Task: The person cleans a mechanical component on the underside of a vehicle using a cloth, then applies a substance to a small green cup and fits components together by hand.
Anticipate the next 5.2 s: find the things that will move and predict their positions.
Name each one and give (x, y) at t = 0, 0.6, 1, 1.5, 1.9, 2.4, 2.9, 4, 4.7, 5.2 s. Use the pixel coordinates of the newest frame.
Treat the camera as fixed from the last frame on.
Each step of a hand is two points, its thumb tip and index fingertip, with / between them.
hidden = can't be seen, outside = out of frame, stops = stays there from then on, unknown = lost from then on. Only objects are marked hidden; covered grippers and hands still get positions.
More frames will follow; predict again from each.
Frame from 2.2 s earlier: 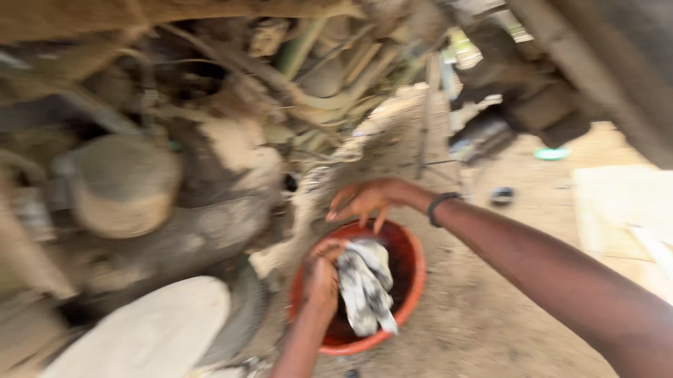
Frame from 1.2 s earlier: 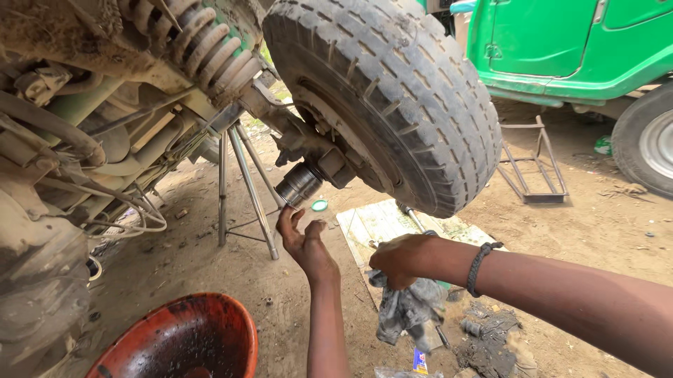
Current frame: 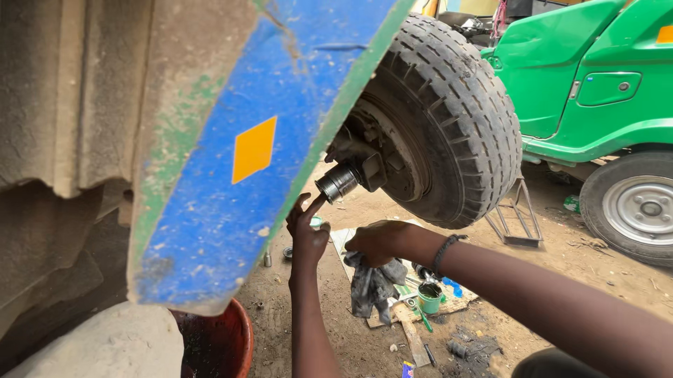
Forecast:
grey cloth rag: (373, 286) (379, 297) (373, 303) (370, 304) (376, 299) (376, 297) (363, 303) (373, 302) (372, 305) (376, 302)
left hand: (324, 226)/(324, 201) (316, 220)/(312, 193) (337, 214)/(321, 181) (345, 216)/(321, 188) (299, 217)/(315, 186) (293, 223)/(308, 190) (343, 219)/(322, 190) (333, 215)/(324, 194) (337, 216)/(328, 197) (325, 216)/(323, 185)
right hand: (369, 264)/(354, 255) (374, 276)/(358, 258) (369, 281)/(354, 261) (367, 282)/(353, 264) (369, 279)/(355, 262) (371, 279)/(358, 260) (358, 284)/(357, 270) (364, 284)/(353, 266) (364, 287)/(359, 271) (369, 282)/(359, 265)

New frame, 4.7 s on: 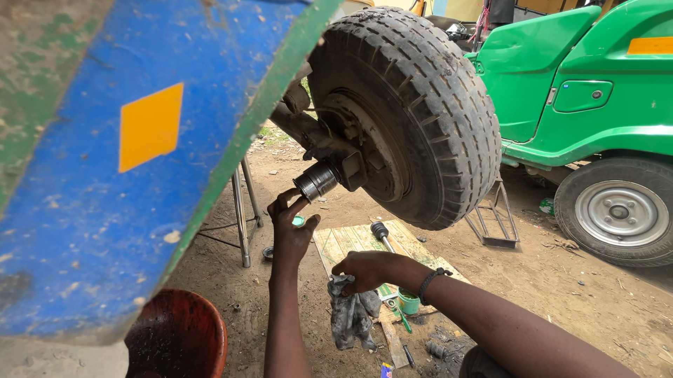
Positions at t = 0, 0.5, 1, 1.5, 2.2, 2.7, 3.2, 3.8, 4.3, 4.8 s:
grey cloth rag: (352, 314) (356, 311) (360, 307) (355, 305) (355, 302) (381, 269) (443, 191) (337, 103) (342, 125) (361, 126)
wheel with worn treaded tire: (405, 119) (405, 119) (405, 119) (405, 119) (405, 119) (405, 119) (400, 103) (409, 145) (405, 139) (415, 145)
left hand: (320, 220)/(311, 200) (307, 220)/(305, 187) (288, 217)/(298, 195) (312, 212)/(299, 181) (306, 208)/(298, 179) (298, 205)/(295, 177) (302, 219)/(302, 186) (296, 224)/(299, 193) (303, 218)/(293, 193) (322, 215)/(302, 199)
right hand: (345, 295)/(341, 278) (350, 290)/(341, 272) (351, 288)/(346, 272) (349, 287)/(347, 271) (349, 284)/(347, 269) (374, 245)/(371, 244) (431, 132)/(492, 84) (327, 45)/(341, 15) (329, 57)/(333, 13) (336, 51)/(334, 38)

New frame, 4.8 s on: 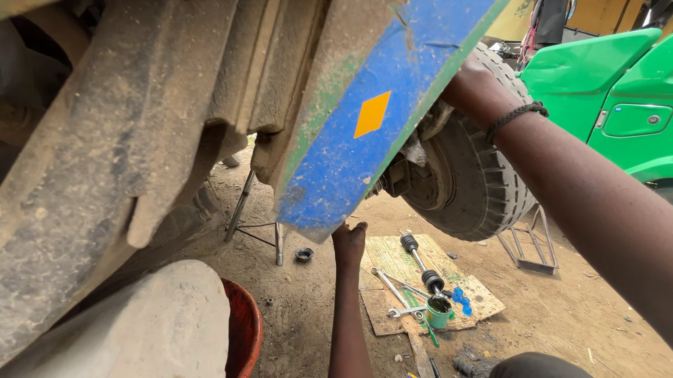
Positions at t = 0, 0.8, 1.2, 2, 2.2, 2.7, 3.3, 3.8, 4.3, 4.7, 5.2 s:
grey cloth rag: (419, 142) (490, 376) (476, 377) (545, 342) (549, 342) (417, 271) (381, 275) stops
wheel with worn treaded tire: (463, 163) (401, 189) stops
small green grease cup: (439, 312) (439, 312) (439, 312) (439, 312) (439, 312) (439, 312) (439, 312) (439, 312) (439, 312) (439, 312) (443, 294)
small blue plastic bushing: (467, 311) (467, 311) (467, 311) (467, 311) (467, 311) (467, 311) (455, 305) (465, 290) (459, 290) (402, 298) (403, 290)
left hand: (367, 222)/(349, 206) (370, 221)/(361, 191) (362, 229)/(359, 195) (382, 222)/(374, 196) (382, 225)/(374, 197) (411, 236)/(379, 220) (465, 266)/(469, 262) (461, 266)/(462, 264) (487, 269)/(486, 271) (444, 283)/(434, 279) (444, 277)/(436, 272)
right hand: (401, 74)/(400, 63) (452, 325)/(409, 329) (453, 342)/(431, 343) (538, 314)/(518, 308) (540, 315)/(521, 309) (441, 241)/(434, 245) (479, 294)/(476, 284) (493, 276)/(493, 275) (489, 274)/(494, 276) (456, 303)/(461, 283) (459, 289)/(476, 269)

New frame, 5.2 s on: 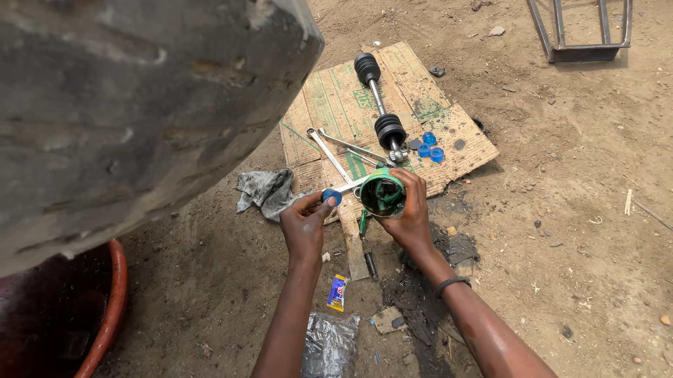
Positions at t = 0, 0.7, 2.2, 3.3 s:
small green grease cup: (383, 195) (359, 217) (341, 205) (341, 205)
small blue plastic bushing: (331, 197) (373, 213) (251, 199) (181, 168)
left hand: (332, 203)/(323, 194) (364, 236)/(355, 217) (214, 228)/(219, 224) (71, 236)/(86, 235)
right hand: (367, 211)/(392, 173) (352, 243)/(353, 196) (386, 292)/(391, 270) outside

